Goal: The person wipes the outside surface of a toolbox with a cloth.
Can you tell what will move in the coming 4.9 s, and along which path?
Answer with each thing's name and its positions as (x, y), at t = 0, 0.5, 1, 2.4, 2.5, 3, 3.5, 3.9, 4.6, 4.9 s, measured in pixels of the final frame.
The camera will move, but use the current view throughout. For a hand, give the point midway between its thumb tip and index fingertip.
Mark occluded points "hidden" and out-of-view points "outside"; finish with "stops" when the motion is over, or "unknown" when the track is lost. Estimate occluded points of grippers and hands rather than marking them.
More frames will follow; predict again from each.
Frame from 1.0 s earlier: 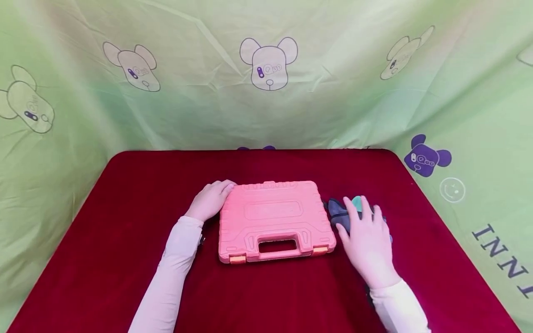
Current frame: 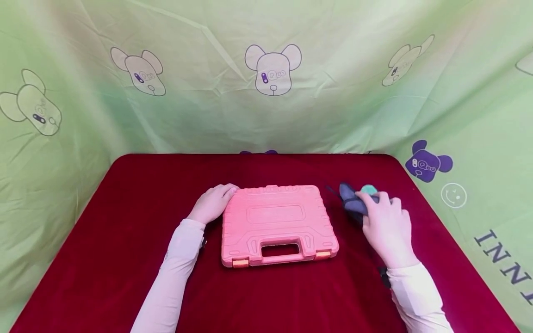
gray and green cleaning cloth: (368, 205) (322, 207) (321, 205) (276, 198) (272, 198) (258, 199) (253, 201) (249, 206) (247, 223) (245, 232)
right hand: (369, 205) (325, 204) (316, 207) (269, 201) (265, 202) (249, 203) (244, 207) (241, 213) (237, 233) (236, 244)

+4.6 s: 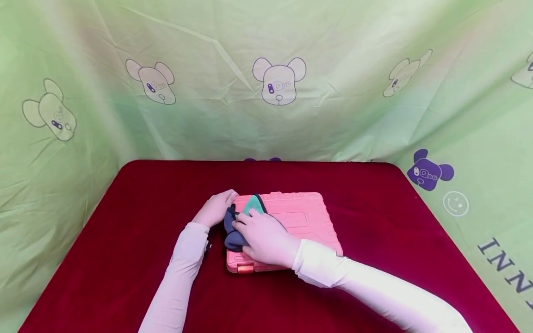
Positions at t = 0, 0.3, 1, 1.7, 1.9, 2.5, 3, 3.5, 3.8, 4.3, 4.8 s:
gray and green cleaning cloth: (252, 227) (251, 236) (256, 223) (269, 209) (274, 206) (281, 203) (273, 211) (259, 230) (259, 232) (262, 232) (281, 228)
right hand: (243, 237) (242, 247) (248, 234) (261, 217) (266, 213) (273, 209) (265, 221) (252, 243) (250, 246) (256, 246) (278, 240)

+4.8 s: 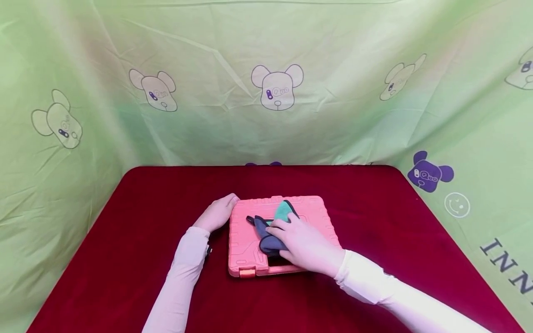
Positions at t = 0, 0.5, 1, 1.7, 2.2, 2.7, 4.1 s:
gray and green cleaning cloth: (281, 230) (310, 232) (325, 239) (325, 237) (323, 224) (322, 207) (278, 204)
right hand: (278, 242) (306, 241) (320, 250) (320, 246) (318, 228) (316, 209) (274, 213)

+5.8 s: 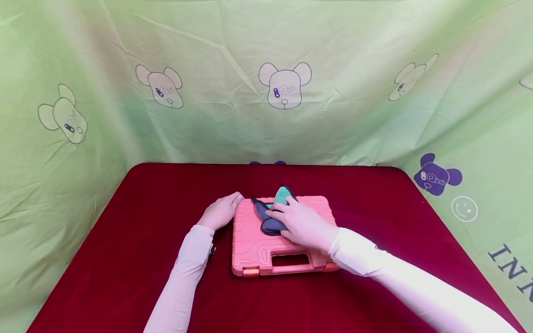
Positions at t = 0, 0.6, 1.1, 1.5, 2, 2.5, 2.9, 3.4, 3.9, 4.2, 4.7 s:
gray and green cleaning cloth: (282, 213) (308, 221) (322, 226) (321, 226) (316, 225) (292, 226) (277, 226) (270, 227) (265, 227) (271, 223) (292, 216)
right hand: (278, 223) (306, 232) (320, 237) (319, 237) (312, 236) (289, 238) (274, 237) (265, 239) (261, 239) (267, 235) (288, 227)

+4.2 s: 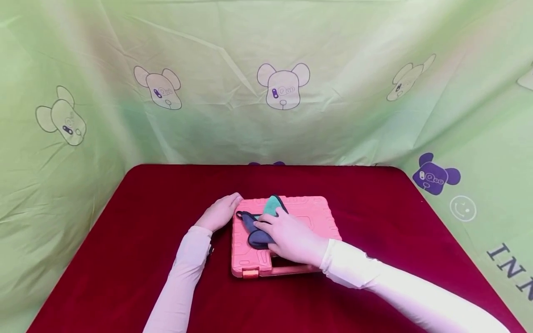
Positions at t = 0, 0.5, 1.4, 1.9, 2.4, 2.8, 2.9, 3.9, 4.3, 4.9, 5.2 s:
gray and green cleaning cloth: (270, 224) (291, 217) (313, 209) (295, 208) (272, 209) (264, 210) (265, 210) (287, 216) (308, 222) (324, 233) (333, 241)
right hand: (266, 235) (287, 228) (308, 216) (289, 217) (266, 219) (258, 219) (258, 219) (284, 228) (306, 234) (322, 246) (332, 254)

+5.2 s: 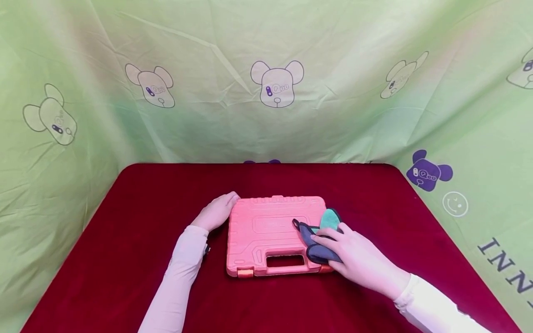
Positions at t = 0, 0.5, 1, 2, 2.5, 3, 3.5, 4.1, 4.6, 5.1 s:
gray and green cleaning cloth: (327, 239) (330, 228) (325, 206) (295, 199) (266, 200) (263, 207) (255, 229) (254, 241) (284, 234) (322, 240)
right hand: (327, 252) (326, 232) (319, 204) (287, 202) (258, 205) (254, 213) (244, 239) (244, 254) (276, 244) (314, 248)

